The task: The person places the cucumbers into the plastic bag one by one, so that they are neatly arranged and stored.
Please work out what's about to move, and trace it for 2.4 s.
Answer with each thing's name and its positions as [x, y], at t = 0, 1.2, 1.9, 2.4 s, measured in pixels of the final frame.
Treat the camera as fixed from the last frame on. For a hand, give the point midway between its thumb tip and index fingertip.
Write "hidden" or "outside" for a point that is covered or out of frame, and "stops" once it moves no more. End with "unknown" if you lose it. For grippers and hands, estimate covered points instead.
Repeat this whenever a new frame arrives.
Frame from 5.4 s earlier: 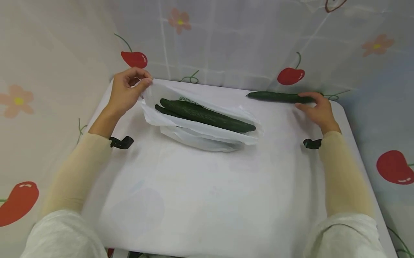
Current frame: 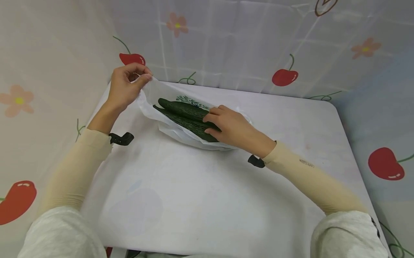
right hand: [207, 128] [236, 143] [243, 145] [248, 128]

